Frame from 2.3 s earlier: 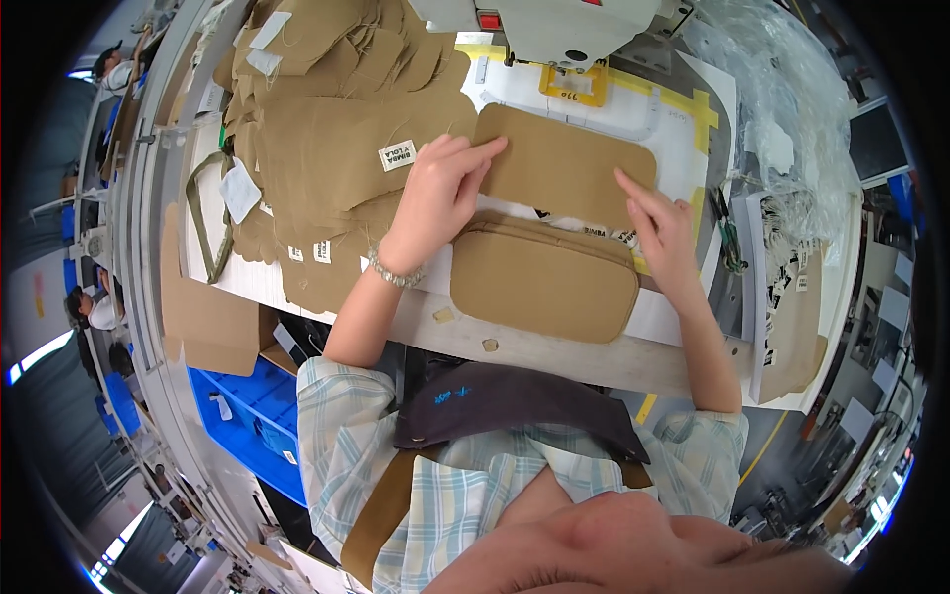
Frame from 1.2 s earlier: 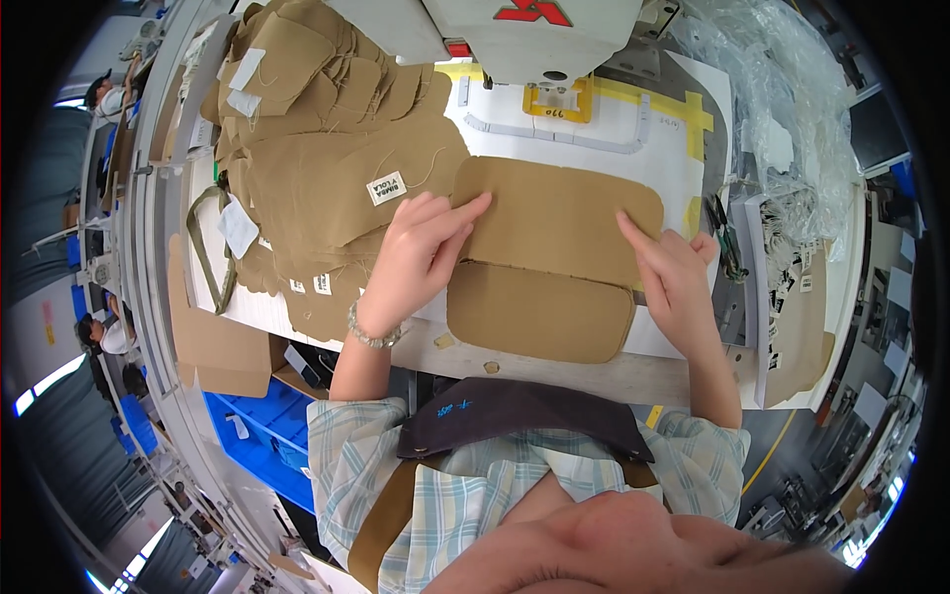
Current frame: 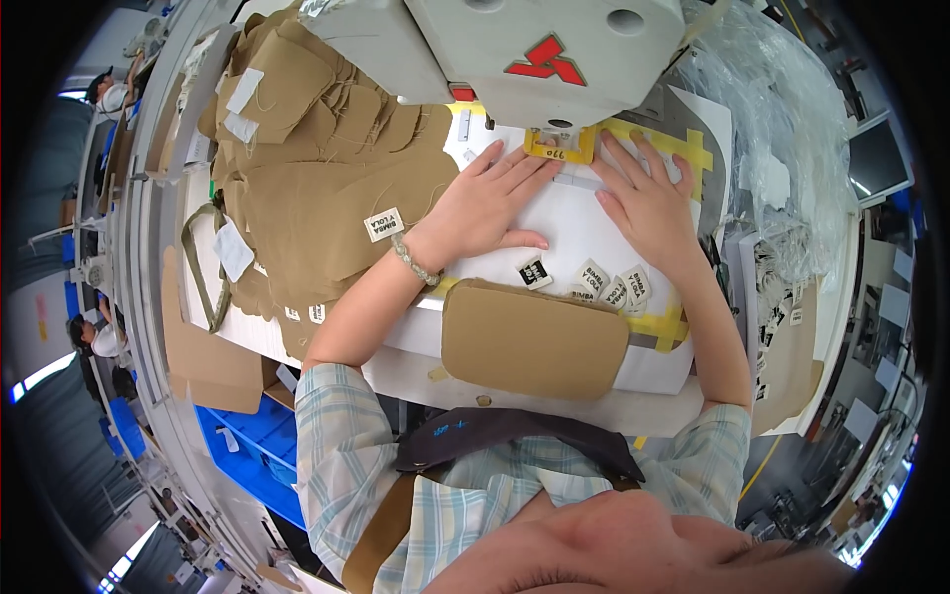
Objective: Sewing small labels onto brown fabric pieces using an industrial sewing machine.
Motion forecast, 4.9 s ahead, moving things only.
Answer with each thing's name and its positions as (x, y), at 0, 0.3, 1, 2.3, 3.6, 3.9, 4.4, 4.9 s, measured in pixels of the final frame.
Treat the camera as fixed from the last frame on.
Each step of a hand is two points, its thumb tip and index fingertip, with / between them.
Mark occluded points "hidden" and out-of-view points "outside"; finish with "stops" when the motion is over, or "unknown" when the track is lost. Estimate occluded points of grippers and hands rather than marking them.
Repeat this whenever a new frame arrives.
brown rounded fabric piece: (534, 343) (534, 343) (534, 343) (534, 343) (545, 282) (552, 194) (554, 144) (554, 148)
left hand: (546, 246)/(556, 162) (547, 249)/(555, 164) (555, 251)/(557, 166) (518, 318)/(539, 272) (462, 287)/(485, 269) (474, 190)/(494, 180) (476, 126)/(475, 124) (470, 125)/(471, 126)
right hand: (603, 193)/(594, 160) (602, 198)/(592, 167) (597, 199)/(592, 169) (598, 297)/(592, 249) (625, 311)/(605, 278) (630, 206)/(612, 173) (632, 161)/(614, 138) (634, 156)/(620, 136)

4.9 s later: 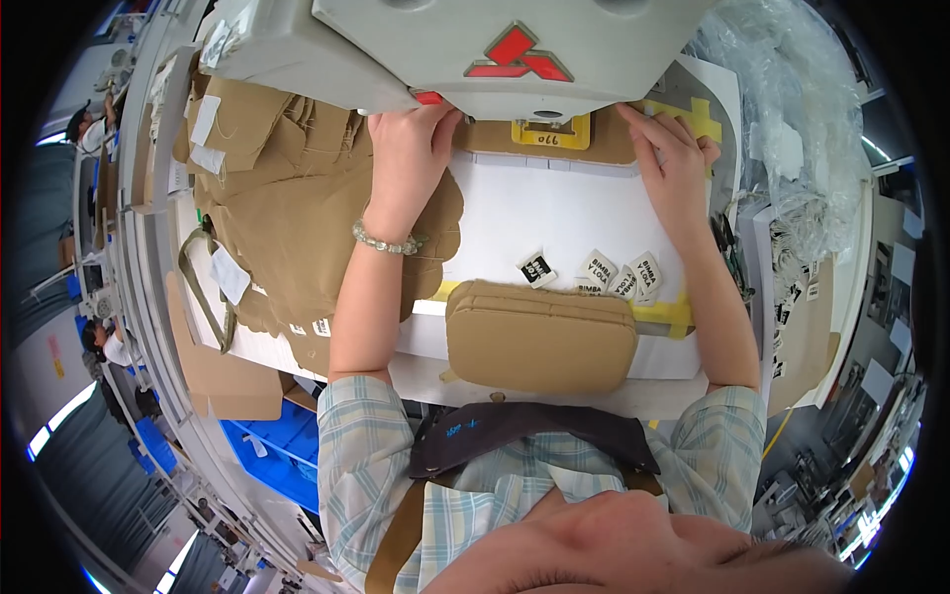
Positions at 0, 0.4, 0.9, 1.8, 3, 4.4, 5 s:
left hand: (452, 114)/(453, 114) (453, 115)/(453, 113) (455, 114)/(455, 113) (470, 190)/(459, 140) (497, 206)/(481, 150) (498, 205)/(473, 150) (499, 228)/(520, 202)
right hand: (635, 130)/(618, 109) (635, 131)/(619, 112) (640, 131)/(627, 108) (642, 173)/(638, 136) (632, 205)/(633, 161) stops

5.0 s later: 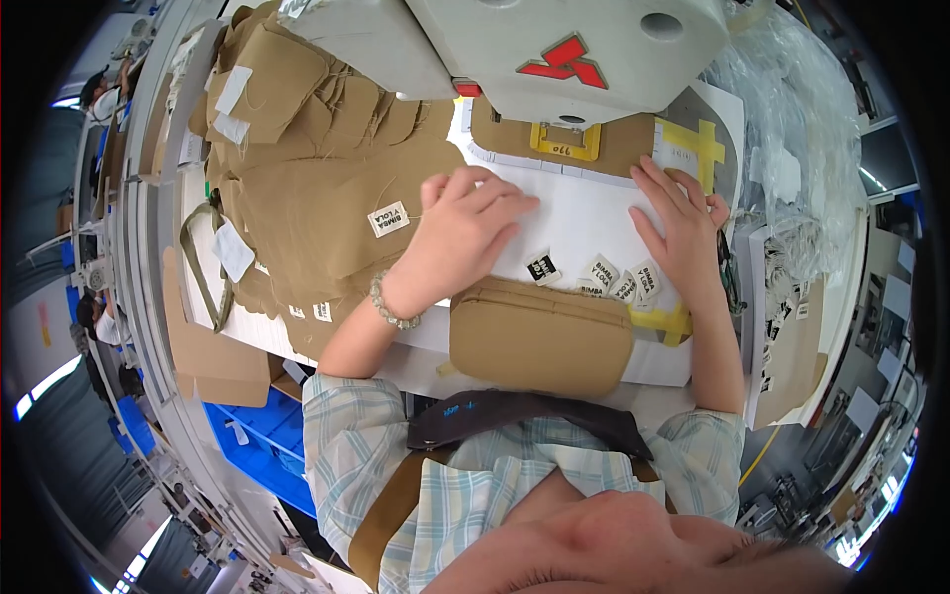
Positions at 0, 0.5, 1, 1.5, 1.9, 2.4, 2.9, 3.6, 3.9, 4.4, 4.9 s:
small black-and-white label: (543, 267) (554, 272) (557, 225) (562, 133) (561, 130) (567, 133) (566, 130) (559, 129) stops
left hand: (507, 228)/(529, 204) (530, 264)/(540, 262) (535, 224)/(536, 233) (527, 166)/(545, 150) (535, 171)/(558, 147) (551, 190)/(559, 140) (555, 194)/(559, 138) (546, 188)/(554, 135) stops
right hand: (637, 214)/(641, 174) (630, 219)/(636, 180) (573, 242)/(573, 241) (585, 146)/(576, 141) (577, 142)/(566, 135) (593, 172)/(584, 141) (587, 170)/(578, 147) (583, 161)/(569, 145) (584, 158)/(567, 142) stops

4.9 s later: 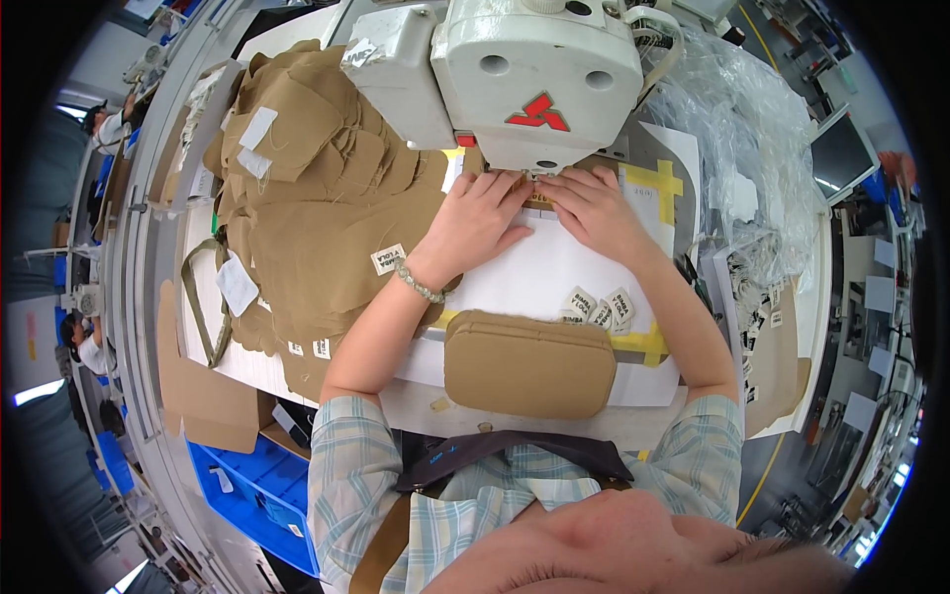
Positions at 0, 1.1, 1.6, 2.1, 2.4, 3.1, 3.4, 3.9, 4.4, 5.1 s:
left hand: (524, 233)/(531, 187) (527, 219)/(525, 174) (519, 224)/(525, 186) (526, 221)/(522, 173) (522, 219)/(523, 176) (496, 223)/(483, 175) (497, 220)/(484, 176) (499, 220)/(486, 175) (495, 222)/(483, 178) (492, 212)/(483, 167)

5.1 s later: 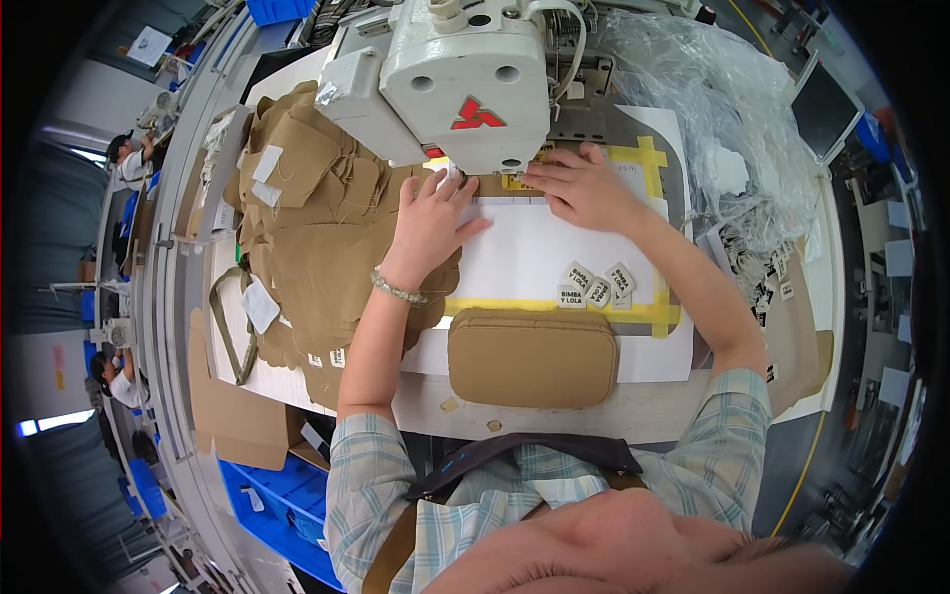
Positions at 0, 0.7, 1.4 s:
left hand: (486, 220)/(472, 180) (499, 229)/(498, 187) (504, 229)/(504, 189)
right hand: (551, 196)/(529, 179) (548, 217)/(529, 204) (547, 217)/(531, 201)

